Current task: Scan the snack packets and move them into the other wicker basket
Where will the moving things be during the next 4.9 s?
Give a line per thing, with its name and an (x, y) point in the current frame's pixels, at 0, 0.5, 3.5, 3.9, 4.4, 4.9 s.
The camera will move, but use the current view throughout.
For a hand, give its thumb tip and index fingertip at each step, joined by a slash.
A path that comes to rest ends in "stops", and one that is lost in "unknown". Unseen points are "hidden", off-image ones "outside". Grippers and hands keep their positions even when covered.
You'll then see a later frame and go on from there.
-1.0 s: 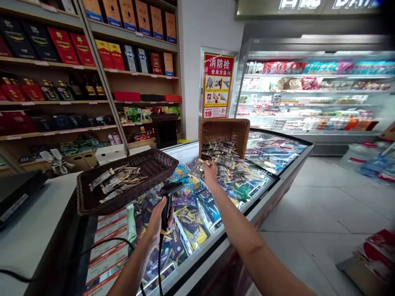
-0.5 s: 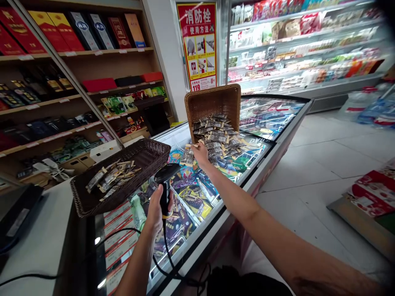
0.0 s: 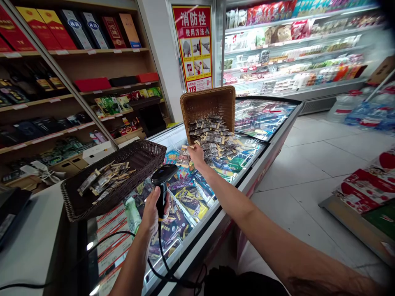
gold-edged snack packet: hidden hidden hidden (184, 161) (190, 145) (244, 138)
left hand: (160, 186)/(170, 192) (160, 184)/(167, 190) (165, 186)/(169, 195) (164, 186)/(167, 199) (166, 184)/(171, 194) (168, 186)/(171, 193)

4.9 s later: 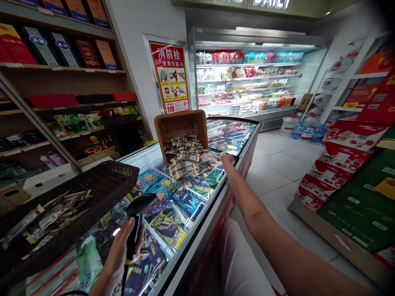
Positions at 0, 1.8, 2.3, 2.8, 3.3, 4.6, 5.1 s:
black barcode scanner: (138, 214) (132, 221) (129, 214) (133, 214) (134, 213) (131, 222) (130, 224)
gold-edged snack packet: hidden hidden hidden hidden hidden (63, 215) (105, 199)
left hand: (137, 217)/(141, 225) (131, 219)/(141, 223) (125, 220)/(139, 220) (126, 221)/(141, 230) (131, 219)/(142, 218) stops

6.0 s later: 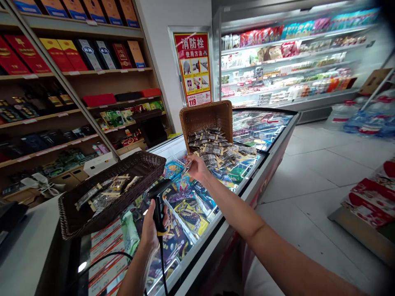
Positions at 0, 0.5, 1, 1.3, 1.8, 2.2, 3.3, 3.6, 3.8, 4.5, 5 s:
black barcode scanner: (158, 197) (163, 199) (169, 202) (165, 198) (167, 200) (164, 202) (157, 201) (156, 198) (155, 197) (164, 197) (162, 196)
gold-edged snack packet: (188, 166) (196, 170) (198, 170) (203, 155) (240, 145) hidden hidden hidden hidden hidden hidden
gold-edged snack packet: (118, 184) (118, 184) (118, 184) (118, 184) (118, 184) (118, 184) (174, 158) (181, 160) (185, 161) (186, 162) (187, 157)
left hand: (157, 199)/(165, 199) (157, 202)/(170, 202) (164, 205)/(175, 202) (162, 203)/(172, 206) (163, 203)/(171, 204) (162, 202)/(170, 210) (153, 202)/(165, 206) (152, 201)/(163, 202) (152, 200)/(162, 203) (160, 202)/(172, 206) (161, 200)/(169, 206)
right hand: (188, 156)/(191, 155) (193, 156)/(189, 157) (195, 156)/(191, 157) (206, 146)/(206, 142) (246, 142)/(249, 139) (216, 137)/(219, 136) (167, 151)/(171, 150) unknown

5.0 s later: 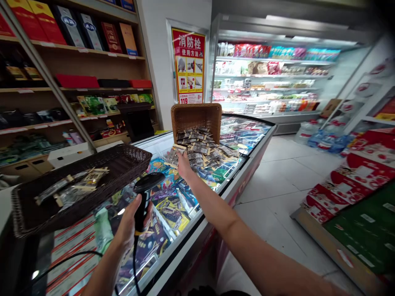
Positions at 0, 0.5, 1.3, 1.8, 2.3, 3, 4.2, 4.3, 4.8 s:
black barcode scanner: (146, 191) (148, 191) (144, 201) (144, 217) (149, 198) (147, 191) (147, 191) (148, 191) (146, 197)
gold-edged snack packet: (175, 155) (234, 142) hidden hidden hidden hidden hidden hidden hidden
gold-edged snack packet: hidden hidden (71, 200) (64, 206) (133, 148) (176, 159) (221, 144) (224, 143) hidden
left hand: (145, 195)/(153, 202) (149, 195)/(153, 196) (143, 198)/(150, 209) (143, 200)/(149, 211) (149, 198)/(152, 210) (143, 195)/(155, 199) (146, 195)/(154, 197) (145, 196)/(154, 200) (144, 197)/(152, 202)
right hand: (176, 149)/(176, 148) (225, 137)/(229, 135) (103, 178)/(103, 177) (80, 206)/(74, 198) (127, 148)/(134, 145) (179, 158)/(180, 156) unknown

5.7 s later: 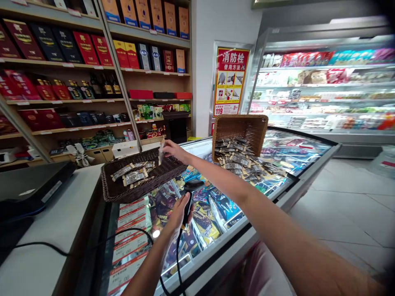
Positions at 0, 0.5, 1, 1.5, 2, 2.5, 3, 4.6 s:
black barcode scanner: (191, 192) (192, 189) (196, 186) (194, 186) (193, 187) (192, 191) (187, 212) (186, 183)
gold-edged snack packet: (162, 151) (211, 161) (210, 164) (212, 159) (254, 152) hidden hidden hidden
gold-edged snack packet: hidden hidden hidden hidden hidden (139, 175) (127, 179) (212, 163)
left hand: (191, 191)/(191, 202) (190, 190)/(196, 196) (194, 190)/(199, 199) (195, 190)/(197, 194) (192, 190)/(195, 199) (193, 191)/(193, 203) (189, 195)/(191, 205) (186, 184)/(190, 188)
right hand: (160, 148)/(160, 147) (214, 155)/(208, 156) (215, 154)/(208, 159) (216, 155)/(215, 155) (257, 147)/(261, 148) (216, 145)/(215, 140) (135, 188)/(132, 178) (208, 165)/(204, 157)

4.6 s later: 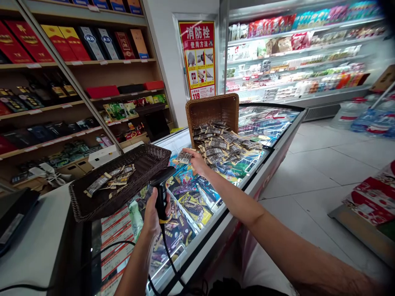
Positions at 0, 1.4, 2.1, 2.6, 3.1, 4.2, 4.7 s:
black barcode scanner: (161, 185) (170, 186) (171, 194) (169, 206) (165, 190) (167, 185) (170, 184)
gold-edged snack packet: (185, 157) (224, 132) hidden hidden hidden hidden hidden
gold-edged snack packet: hidden hidden (115, 185) (112, 196) (168, 145) (189, 155) (190, 153)
left hand: (158, 187)/(168, 187) (169, 188)/(174, 198) (170, 192)/(174, 202) (170, 193)/(174, 202) (164, 189)/(170, 199) (164, 189)/(173, 191) (167, 188)/(175, 190)
right hand: (187, 159)/(181, 151) (219, 131)/(221, 130) (130, 170)/(129, 167) (122, 197)/(115, 192) (165, 137)/(163, 140) (195, 144)/(186, 149) (190, 149)/(189, 149)

